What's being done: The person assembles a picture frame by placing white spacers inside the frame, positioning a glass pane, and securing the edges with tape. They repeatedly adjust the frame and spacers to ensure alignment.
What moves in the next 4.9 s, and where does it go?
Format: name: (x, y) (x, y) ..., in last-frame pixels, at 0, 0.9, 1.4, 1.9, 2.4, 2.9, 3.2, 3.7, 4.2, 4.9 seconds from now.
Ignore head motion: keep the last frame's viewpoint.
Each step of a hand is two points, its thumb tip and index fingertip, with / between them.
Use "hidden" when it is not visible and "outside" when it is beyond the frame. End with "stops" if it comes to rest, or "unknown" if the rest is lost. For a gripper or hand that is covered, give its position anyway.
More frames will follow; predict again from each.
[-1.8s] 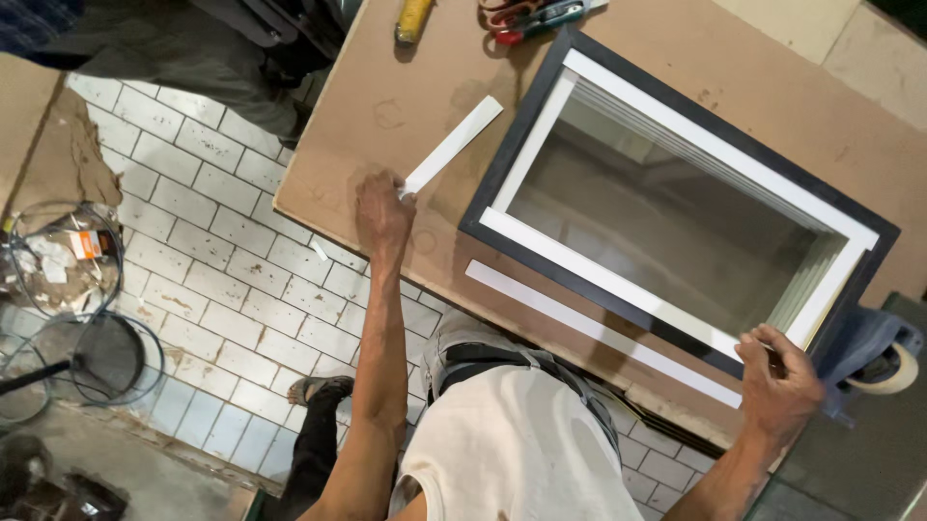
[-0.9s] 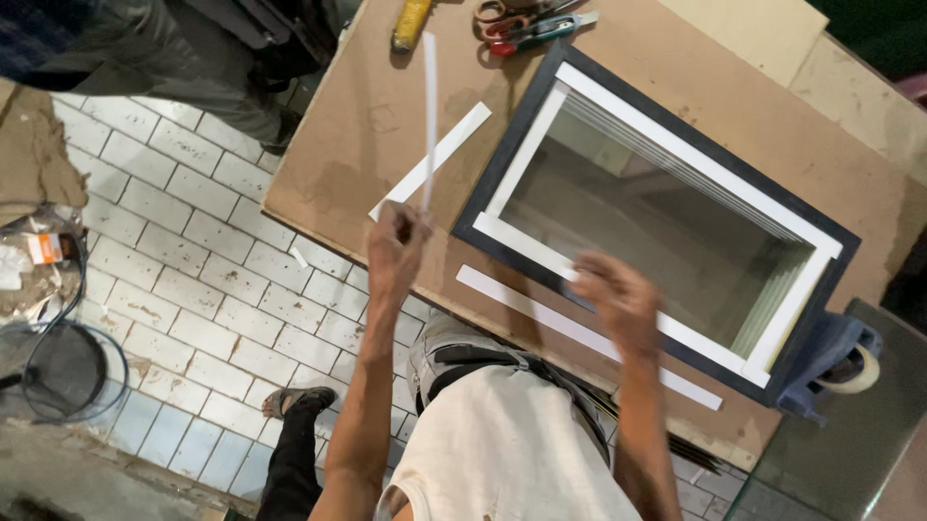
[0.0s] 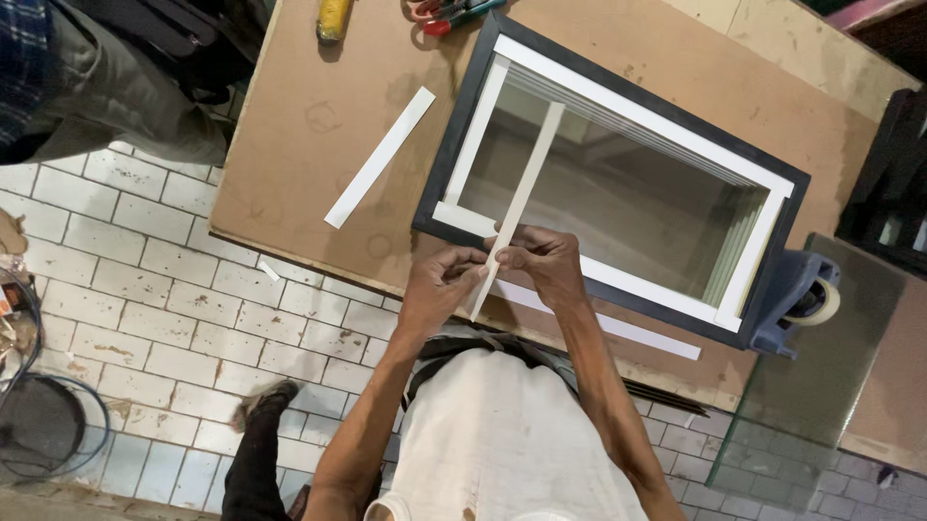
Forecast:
short white spacer strip: (519, 207) (487, 161) (494, 124) stops
piece of clear tape: hidden hidden hidden hidden hidden hidden hidden hidden (776, 320) (801, 287)
left hand: (485, 269)/(486, 260) (483, 166)/(475, 148) (496, 121)/(506, 101) (485, 127)/(487, 109) (619, 262)/(625, 254) (688, 288)/(695, 282) (684, 278)/(689, 273) (707, 277)/(712, 272) (718, 275)/(723, 271) (803, 281)/(790, 279)
right hand: (503, 254)/(501, 234) (511, 247)/(506, 244) (590, 261)/(585, 260) (636, 293)/(631, 288) (785, 350)/(786, 342) (755, 306)/(749, 306) (779, 321)/(778, 318) (766, 325)/(764, 325) (764, 331)/(764, 329) (801, 299)/(808, 270)

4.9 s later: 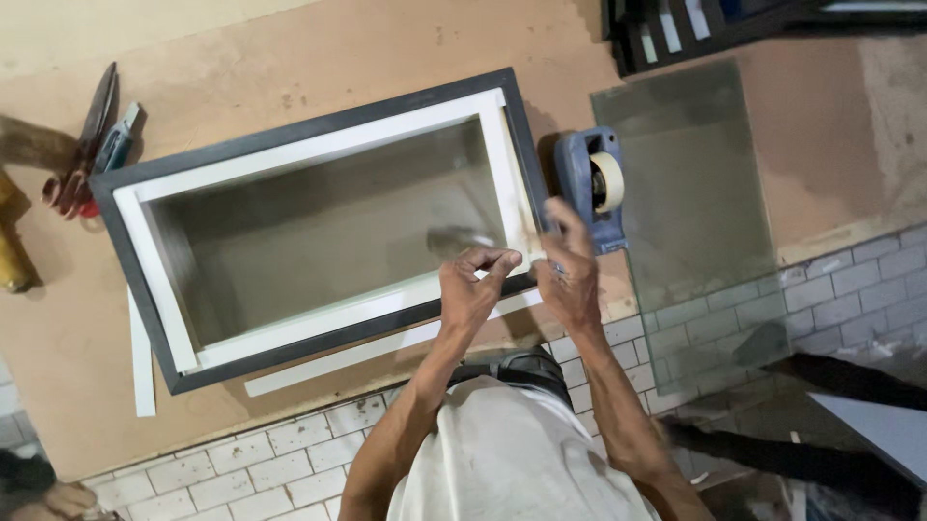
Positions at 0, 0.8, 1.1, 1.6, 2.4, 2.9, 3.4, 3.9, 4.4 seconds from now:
piece of clear tape: (532, 256) (546, 140) (571, 123) (571, 99) (523, 89) (523, 85) (522, 82) hidden hidden
left hand: (518, 257)/(515, 255) (497, 178)/(488, 139) (511, 165)/(506, 127) (524, 165)/(514, 126) (534, 165)/(523, 123) (534, 164)/(521, 119) (535, 162)/(509, 90) (536, 163)/(511, 78) (544, 159)/(515, 64)
right hand: (545, 266)/(534, 226) (559, 153)/(556, 148) (586, 132)/(589, 113) (584, 108)/(586, 90) (554, 91)/(520, 85) (554, 83)/(522, 78) (556, 80)/(523, 74) (570, 44)/(535, 23) (572, 81)/(560, 47)

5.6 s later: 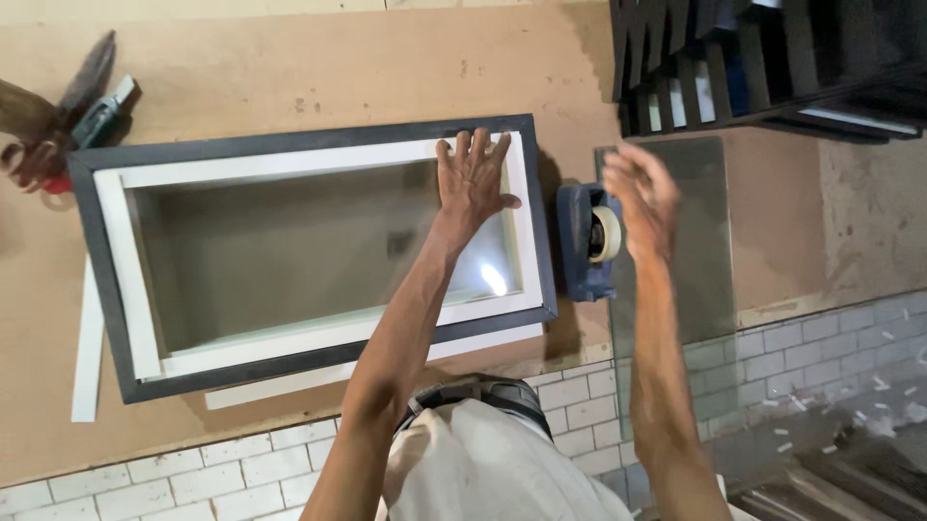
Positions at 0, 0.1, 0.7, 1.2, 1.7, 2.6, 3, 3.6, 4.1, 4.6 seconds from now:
piece of clear tape: hidden hidden hidden hidden (614, 293) (592, 327) (581, 312) (552, 320) (553, 338) (571, 320)
left hand: (518, 208)/(505, 135) (515, 208)/(499, 133) (522, 214)/(511, 149) (473, 319)/(470, 296) (458, 341)/(454, 318) (582, 338)/(589, 329) (559, 312)/(553, 308) (549, 311)/(540, 307) (541, 296)/(558, 274) (531, 294)/(551, 286)
right hand: (612, 176)/(624, 152) (639, 214)/(648, 194) (604, 278)/(597, 272) (620, 282)/(615, 278) (609, 297)/(612, 294) (585, 364)/(567, 334) (581, 341)/(577, 286) (552, 334)/(551, 308) (572, 339)/(566, 331) (569, 332)/(565, 323)

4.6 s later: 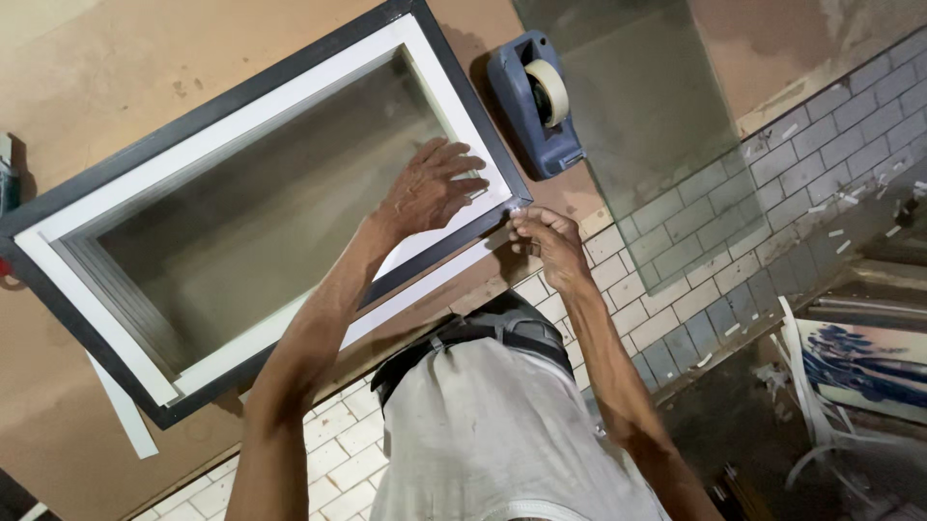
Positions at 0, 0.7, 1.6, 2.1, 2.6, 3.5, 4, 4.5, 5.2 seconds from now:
piece of clear tape: hidden hidden hidden hidden hidden hidden hidden (578, 156) (503, 216)
left hand: (469, 202)/(484, 187) (476, 211)/(488, 189) (471, 213)/(504, 203) (486, 205)/(502, 204) (498, 202)/(501, 191) (539, 208)/(507, 173) (498, 279)/(490, 275) (461, 262)/(453, 262) (508, 238)/(492, 221)
right hand: (520, 224)/(515, 217) (522, 226)/(513, 222) (528, 229)/(512, 221) (592, 276)/(578, 258) (571, 279)/(557, 267) (587, 130)/(579, 127) (580, 139)/(578, 132) (580, 157)/(583, 143) (543, 237)/(505, 225)

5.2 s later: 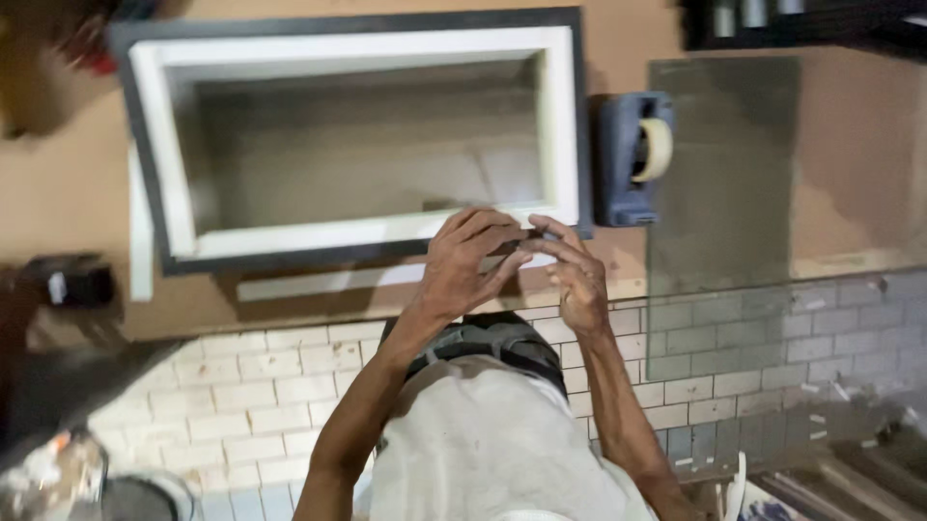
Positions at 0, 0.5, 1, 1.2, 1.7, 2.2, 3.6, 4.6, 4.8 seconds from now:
piece of clear tape: (530, 236) (401, 226) (330, 144) (303, 114) (242, 44) (223, 22) hidden hidden hidden
left hand: (525, 257)/(519, 234) (395, 253)/(381, 228) (180, 195)/(143, 187) (171, 108)/(114, 70) (254, 59)/outside (223, 23)/(223, 14) (246, 34)/outside (256, 60)/(250, 18) (256, 47)/(250, 8)
right hand: (557, 274)/(527, 246) (443, 257)/(418, 242) (342, 203)/(347, 160) (280, 147)/(268, 95) (275, 139)/(267, 77) (267, 133)/(257, 80) (264, 129)/(256, 75) (271, 128)/(260, 72) (275, 130)/(264, 75)

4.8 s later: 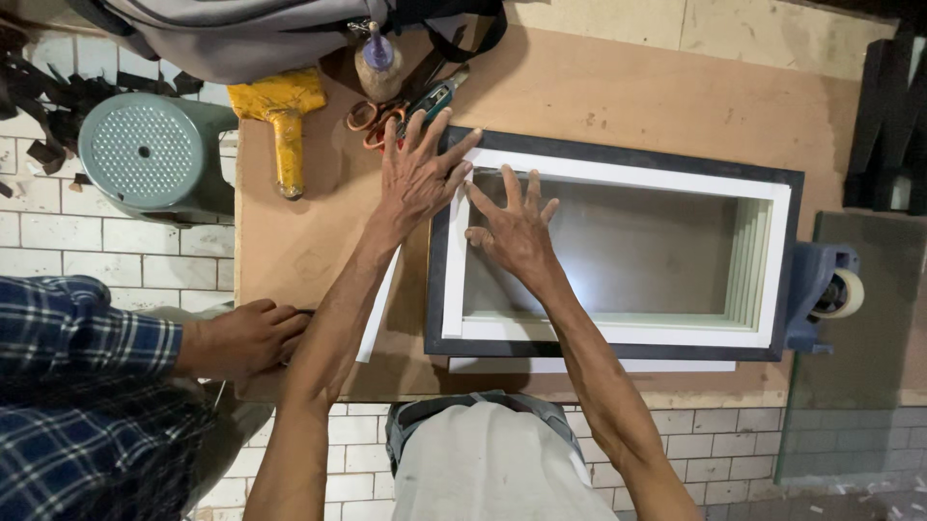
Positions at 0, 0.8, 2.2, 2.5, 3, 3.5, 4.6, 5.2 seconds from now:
piece of clear tape: hidden hidden hidden hidden hidden (775, 330) (540, 362) (536, 355)
left hand: (470, 167)/(475, 134) (460, 273)/(433, 217) (444, 320)/(455, 316) (443, 308)/(448, 308) (425, 306)/(436, 303) (428, 302)/(437, 296) (534, 367)/(540, 348) (533, 355)/(532, 350)
right hand: (465, 239)/(467, 189) (468, 235)/(470, 185) (808, 328)/(804, 321) (795, 322)/(790, 317) (782, 336)/(782, 333) (779, 328)/(786, 339) (549, 401)/(545, 365) (541, 390)/(558, 344)

